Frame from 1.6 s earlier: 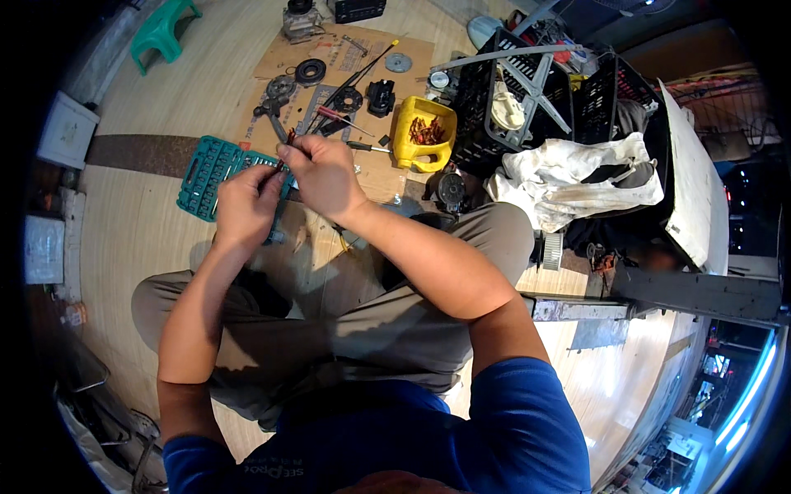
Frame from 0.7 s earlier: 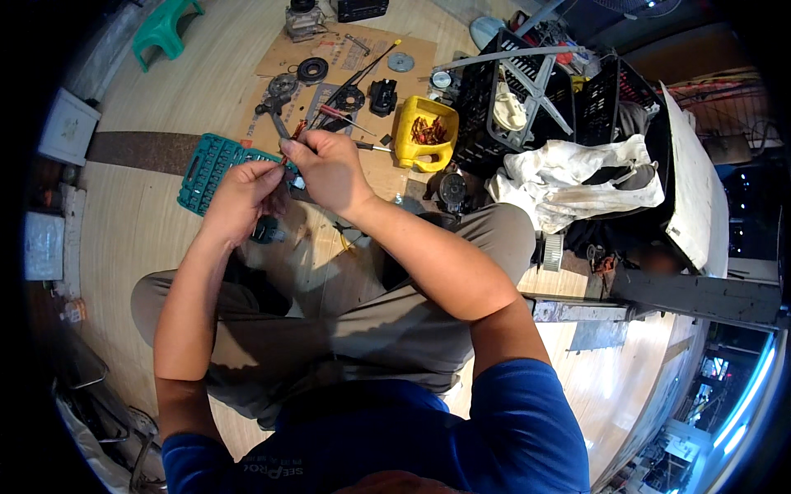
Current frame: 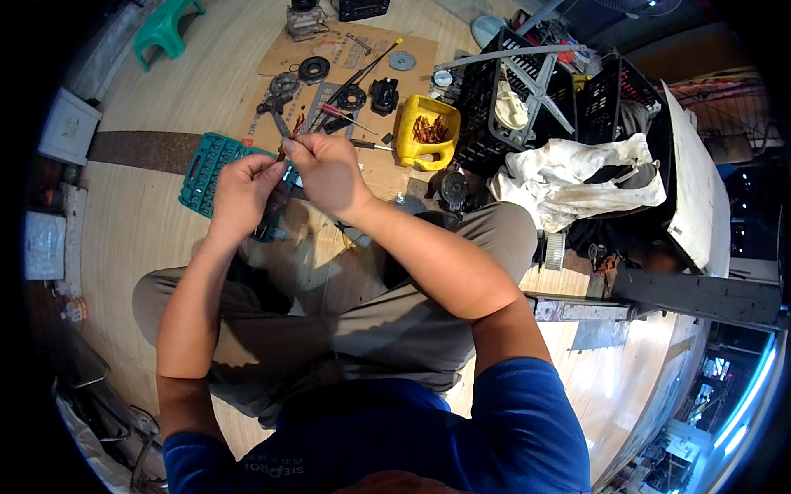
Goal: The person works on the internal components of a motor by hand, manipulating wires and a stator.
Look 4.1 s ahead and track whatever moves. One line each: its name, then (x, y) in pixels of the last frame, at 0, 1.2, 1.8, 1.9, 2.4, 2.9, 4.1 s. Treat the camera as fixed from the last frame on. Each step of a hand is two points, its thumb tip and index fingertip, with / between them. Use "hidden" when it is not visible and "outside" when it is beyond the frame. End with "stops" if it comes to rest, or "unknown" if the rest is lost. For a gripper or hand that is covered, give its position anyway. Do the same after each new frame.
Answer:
twisted copper wire bundle: (289, 144) (260, 166) (262, 170) (261, 170) (261, 168) stops
left hand: (283, 167)/(285, 177) (263, 157)/(266, 158) (265, 158)/(267, 159) (265, 154)/(271, 154) (264, 154)/(266, 162) (256, 149)/(270, 152) (260, 142)/(277, 149)
right hand: (283, 147)/(283, 161) (267, 191)/(278, 188) (268, 194)/(282, 191) (268, 193)/(280, 190) (271, 191)/(286, 191) (272, 187)/(287, 188) (271, 186)/(279, 186)

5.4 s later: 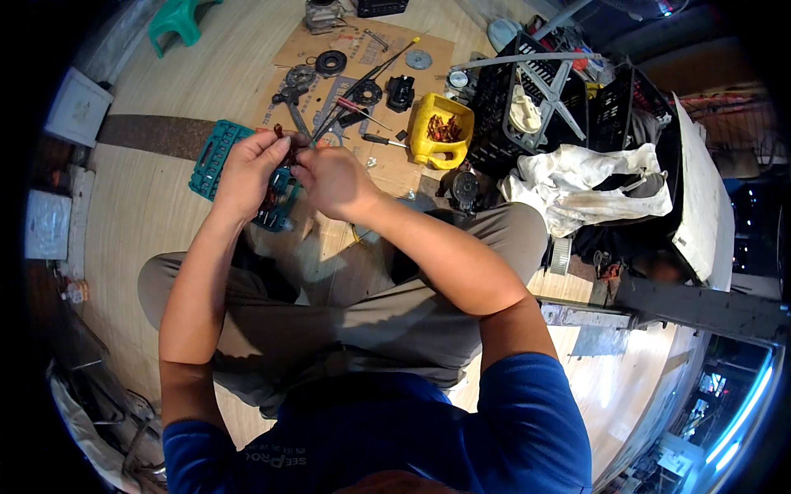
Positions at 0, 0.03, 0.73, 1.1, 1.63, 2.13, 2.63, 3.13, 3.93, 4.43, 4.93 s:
twisted copper wire bundle: (287, 148) (288, 149) (283, 140) (293, 140) (292, 141) (288, 141) (302, 132) (304, 121) (315, 121) stops
left hand: (291, 135)/(300, 144) (292, 135)/(302, 143) (291, 143)/(286, 153) (294, 147)/(297, 150) (295, 144)/(304, 148) (296, 148)/(291, 152) (285, 140)/(304, 152) (285, 142)/(298, 152) (288, 144)/(301, 162) (301, 148)/(303, 154) (300, 148)/(294, 153)
right hand: (296, 175)/(306, 173) (297, 173)/(307, 172) (288, 179)/(297, 178) (292, 176)/(300, 172) (290, 174)/(293, 168) (293, 176)/(302, 178) (300, 153)/(298, 147) (296, 148)/(290, 145) (299, 140)/(300, 152) (306, 135)/(313, 151) (307, 141)/(310, 149)

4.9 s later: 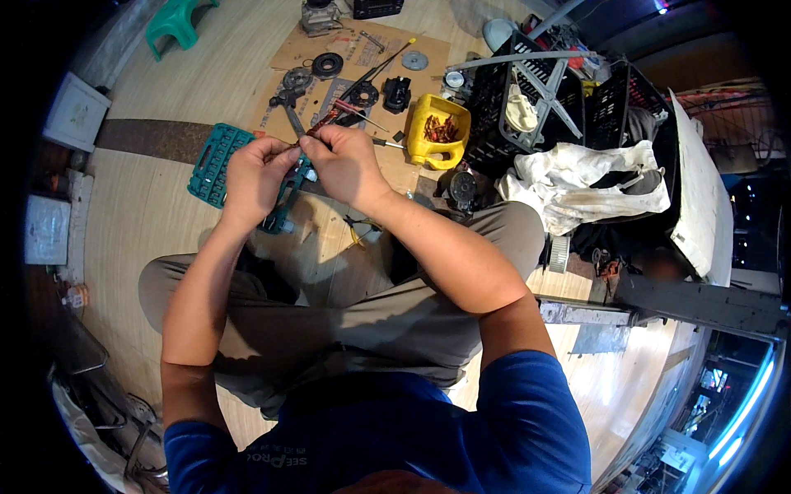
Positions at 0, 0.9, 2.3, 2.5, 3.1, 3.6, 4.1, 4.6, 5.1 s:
twisted copper wire bundle: (315, 127) (312, 130) (315, 132) (315, 132) (314, 134) (314, 134) (310, 139) stops
left hand: (297, 151)/(291, 155) (296, 153)/(289, 152) (298, 152)/(294, 156) (295, 151)/(303, 166) (294, 156)/(292, 164) (297, 154)/(302, 161) (293, 151)/(288, 151) (294, 149)/(299, 150) (297, 154)/(299, 159)

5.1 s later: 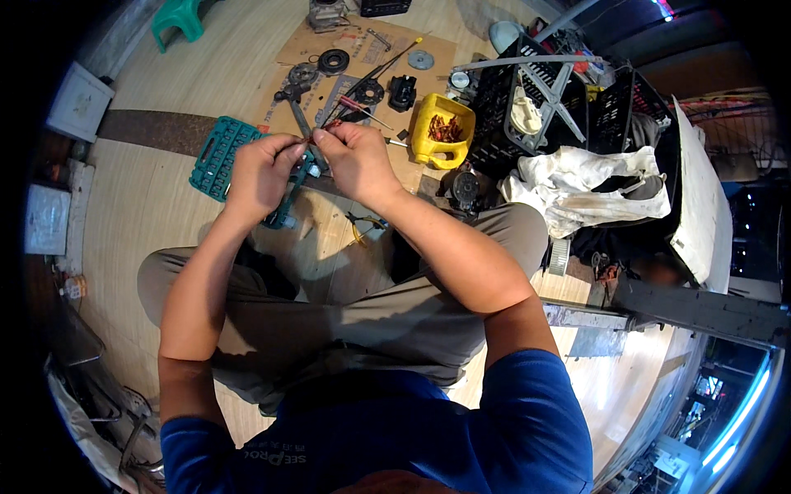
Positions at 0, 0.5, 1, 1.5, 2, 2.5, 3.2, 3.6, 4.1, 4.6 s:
twisted copper wire bundle: (316, 137) (317, 137) (316, 140) (309, 146) (316, 146) (315, 131) (328, 152) (323, 148) (326, 151) (314, 161)
left hand: (304, 148)/(305, 154) (300, 151)/(299, 149) (302, 151)/(300, 139) (300, 161)/(296, 163) (300, 153)/(299, 153) (298, 142)/(304, 156) (307, 161)/(303, 156) (306, 160)/(304, 151) (312, 156)/(303, 154) (299, 172)/(302, 164)
right hand: (317, 133)/(317, 152) (321, 128)/(318, 143) (322, 136)/(316, 148) (315, 143)/(317, 153) (322, 145)/(323, 155) (335, 144)/(335, 131) (345, 128)/(347, 140) (335, 152)/(333, 136) (343, 146)/(350, 150) (327, 152)/(333, 152)

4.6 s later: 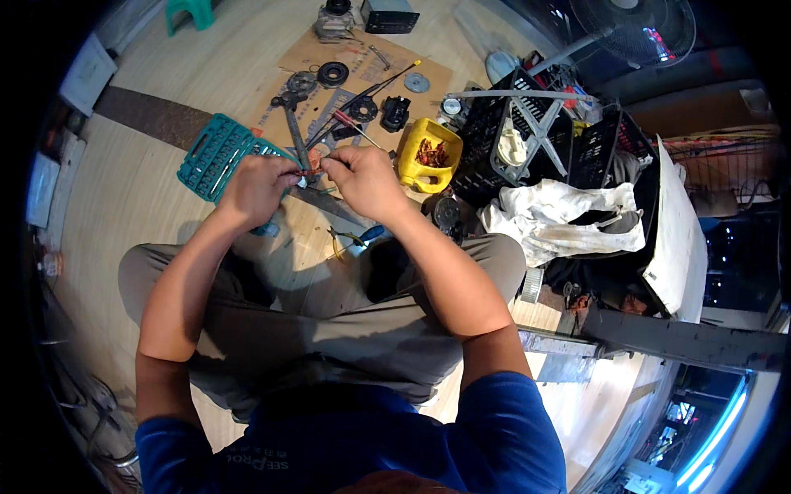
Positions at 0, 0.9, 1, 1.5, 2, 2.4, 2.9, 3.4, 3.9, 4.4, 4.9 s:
twisted copper wire bundle: (310, 173) (308, 168) (310, 167) (307, 171) (302, 173) (297, 172) (297, 168) (295, 179) (381, 169) (424, 151) hidden
left hand: (293, 182)/(297, 174) (283, 171)/(288, 167) (283, 167)/(290, 162) (287, 175)/(291, 177) (284, 169)/(290, 157) (285, 161)/(292, 168) (281, 152)/(289, 157) (281, 159)/(286, 164) (285, 160)/(292, 151) (273, 189)/(279, 181) (272, 191)/(269, 188)
right hand: (325, 166)/(330, 166) (325, 168)/(327, 178) (326, 165)/(328, 175) (326, 174)/(324, 164) (319, 184)/(325, 188) (312, 184)/(316, 183) (307, 184)/(304, 178) (303, 197)/(307, 209) (371, 166)/(379, 173) (423, 155)/(431, 161) (414, 156)/(445, 153)

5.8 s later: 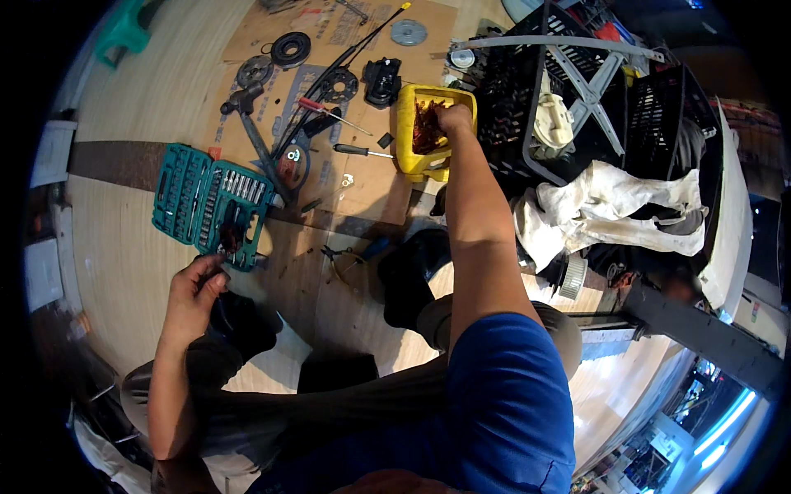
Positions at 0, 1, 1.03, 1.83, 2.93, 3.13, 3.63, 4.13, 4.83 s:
round motor stator with copper windings: (231, 236) (231, 236) (231, 236) (239, 226) (210, 264) (202, 259) (186, 276) (188, 290) (190, 286)
right hand: (430, 109)/(442, 115) (293, 225)/(298, 226) (284, 233)/(288, 233) (253, 221)/(256, 217) (244, 259)/(240, 244) (234, 258)/(231, 236) (228, 270)/(222, 231) (228, 286)/(221, 242) (233, 283)/(228, 235)

